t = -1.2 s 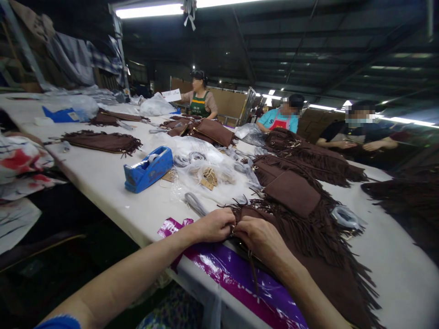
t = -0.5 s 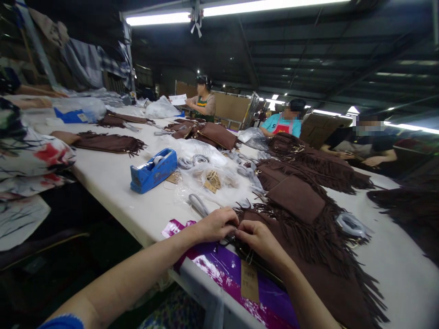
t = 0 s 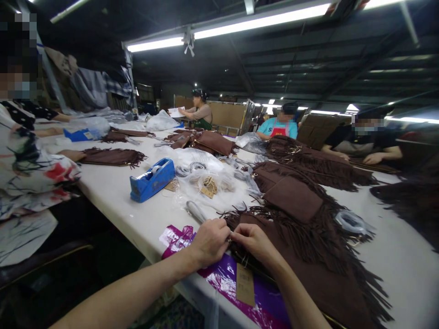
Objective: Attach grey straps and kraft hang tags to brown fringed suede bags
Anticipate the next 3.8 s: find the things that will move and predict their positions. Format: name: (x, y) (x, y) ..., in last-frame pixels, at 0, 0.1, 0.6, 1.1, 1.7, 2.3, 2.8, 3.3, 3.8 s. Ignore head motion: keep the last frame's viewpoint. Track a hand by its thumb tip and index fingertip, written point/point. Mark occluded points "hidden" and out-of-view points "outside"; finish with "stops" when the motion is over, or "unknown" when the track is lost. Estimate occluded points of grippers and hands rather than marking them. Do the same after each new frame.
kraft hang tag: (245, 284) (245, 284) (239, 283) (237, 280) (235, 276) (235, 275) (220, 261) hidden hidden
left hand: (227, 243)/(226, 241) (227, 241)/(226, 242) (221, 221)/(222, 224) (230, 223)/(230, 223) (227, 230)/(231, 234) (228, 227)/(228, 231) (227, 224)/(225, 227) (216, 221)/(216, 222) (217, 241)/(228, 247)
right hand: (231, 234)/(238, 243) (230, 235)/(236, 244) (236, 229)/(235, 234) (232, 224)/(231, 229) (234, 223)/(231, 225) (234, 224)/(232, 224) (228, 261)/(222, 258) (226, 247)/(221, 252) (233, 235)/(230, 237)

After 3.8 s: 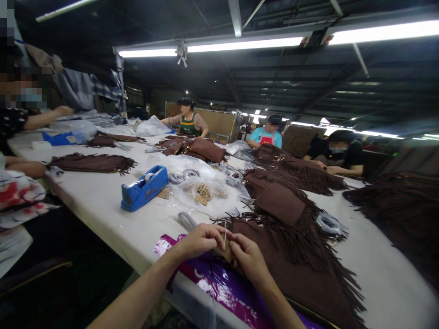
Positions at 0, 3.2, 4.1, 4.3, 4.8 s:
thin plastic loop fastener: hidden hidden (217, 187) (249, 219) (292, 305)
left hand: (214, 248)/(225, 253) (172, 218)/(176, 212) (181, 227)/(184, 208) (184, 216)/(193, 203) (272, 290)/(263, 304)
right hand: (229, 241)/(225, 244) (190, 211)/(190, 217) (221, 185)/(225, 187) (250, 221)/(251, 223) (345, 324)/(327, 322)

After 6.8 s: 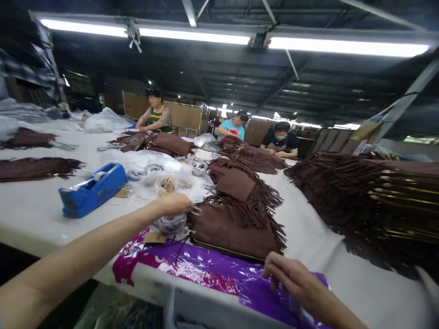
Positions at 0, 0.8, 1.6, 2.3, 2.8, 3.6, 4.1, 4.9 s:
left hand: (190, 208)/(189, 211) (219, 212)/(218, 218) (208, 227)/(214, 219) (204, 223)/(209, 220) (204, 222)/(209, 221) (205, 221)/(209, 218) (205, 219)/(209, 216) (199, 215)/(202, 215)
right hand: (267, 260)/(270, 277) (233, 255)/(231, 264) (217, 222)/(216, 227) (217, 229)/(216, 238) (215, 229)/(216, 239) (206, 225)/(207, 230) (204, 222)/(203, 224) (209, 222)/(210, 223)

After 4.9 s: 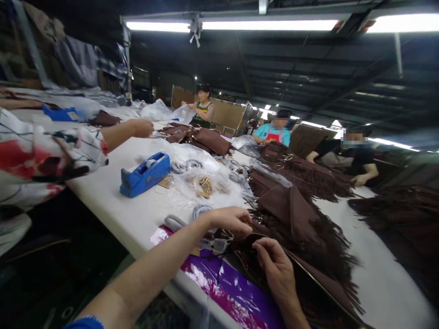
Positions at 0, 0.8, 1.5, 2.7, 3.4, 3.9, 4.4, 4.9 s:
brown fringed suede bag: (295, 272) (313, 285) (357, 302) stops
coiled grey strap: (202, 214) (215, 217) (235, 250) (231, 252) (231, 245) (234, 252) (229, 246) (224, 232)
left hand: (246, 233)/(248, 232) (230, 199)/(229, 206) (253, 232)/(259, 234) (257, 238)/(259, 247) (251, 223)/(253, 226) (256, 231)/(257, 228) (266, 245)/(266, 245) (264, 246)/(263, 239)
right hand: (257, 245)/(257, 246) (252, 247)/(249, 249) (263, 245)/(266, 252) (263, 243)/(268, 253) (265, 265)/(264, 266) unknown

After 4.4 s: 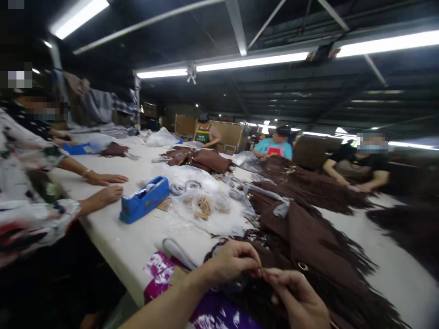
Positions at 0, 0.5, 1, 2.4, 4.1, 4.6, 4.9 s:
brown fringed suede bag: (288, 279) (288, 279) (288, 279) (288, 279) (311, 305) (295, 292) (305, 311)
coiled grey strap: (226, 274) (222, 258) (222, 258) (222, 258) outside hidden hidden
left hand: (264, 272)/(264, 272) (263, 273)/(262, 265) (259, 275)/(259, 268) (259, 275)/(259, 267) (246, 283)/(256, 277) (256, 276)/(255, 278) (253, 287)/(253, 290)

